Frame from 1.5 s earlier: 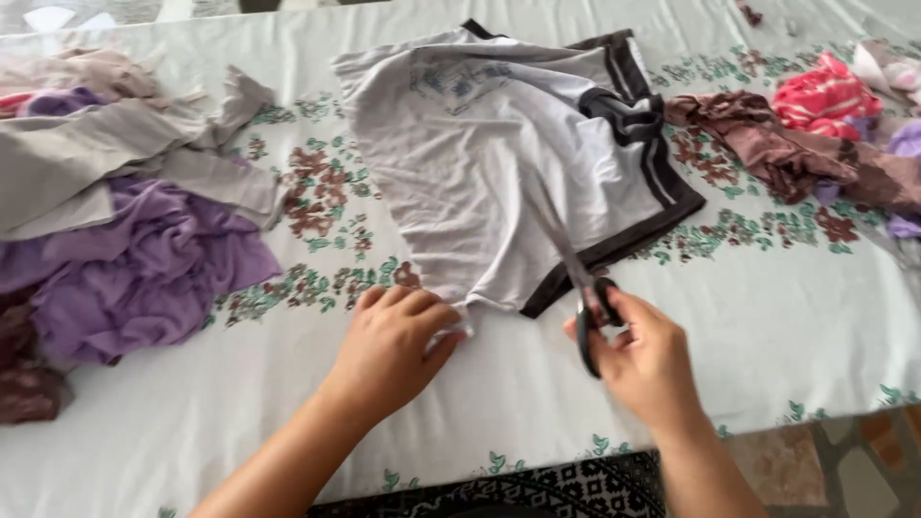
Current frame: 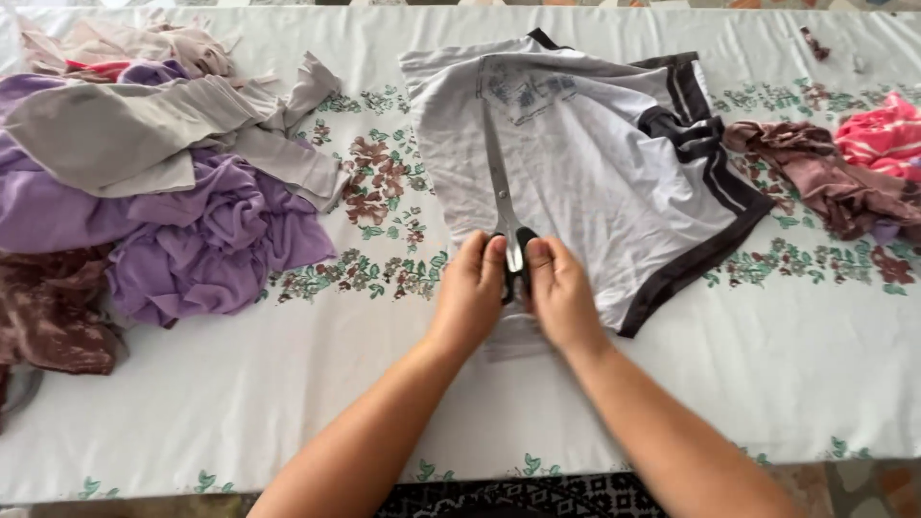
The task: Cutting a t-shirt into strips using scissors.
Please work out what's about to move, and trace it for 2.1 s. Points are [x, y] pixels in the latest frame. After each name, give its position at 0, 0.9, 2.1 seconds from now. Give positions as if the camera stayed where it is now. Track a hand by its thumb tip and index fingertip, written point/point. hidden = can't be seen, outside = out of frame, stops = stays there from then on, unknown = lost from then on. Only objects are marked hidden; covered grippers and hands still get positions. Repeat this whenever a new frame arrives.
black-handled scissors: [505, 213] [664, 281] [609, 462]
light grey t-shirt with dark trim: [576, 180] [559, 223] [573, 218]
left hand: [497, 238]/[497, 262] [542, 484]/[548, 404] [523, 428]/[531, 390]
right hand: [538, 236]/[530, 271] [675, 316]/[680, 297] [633, 487]/outside

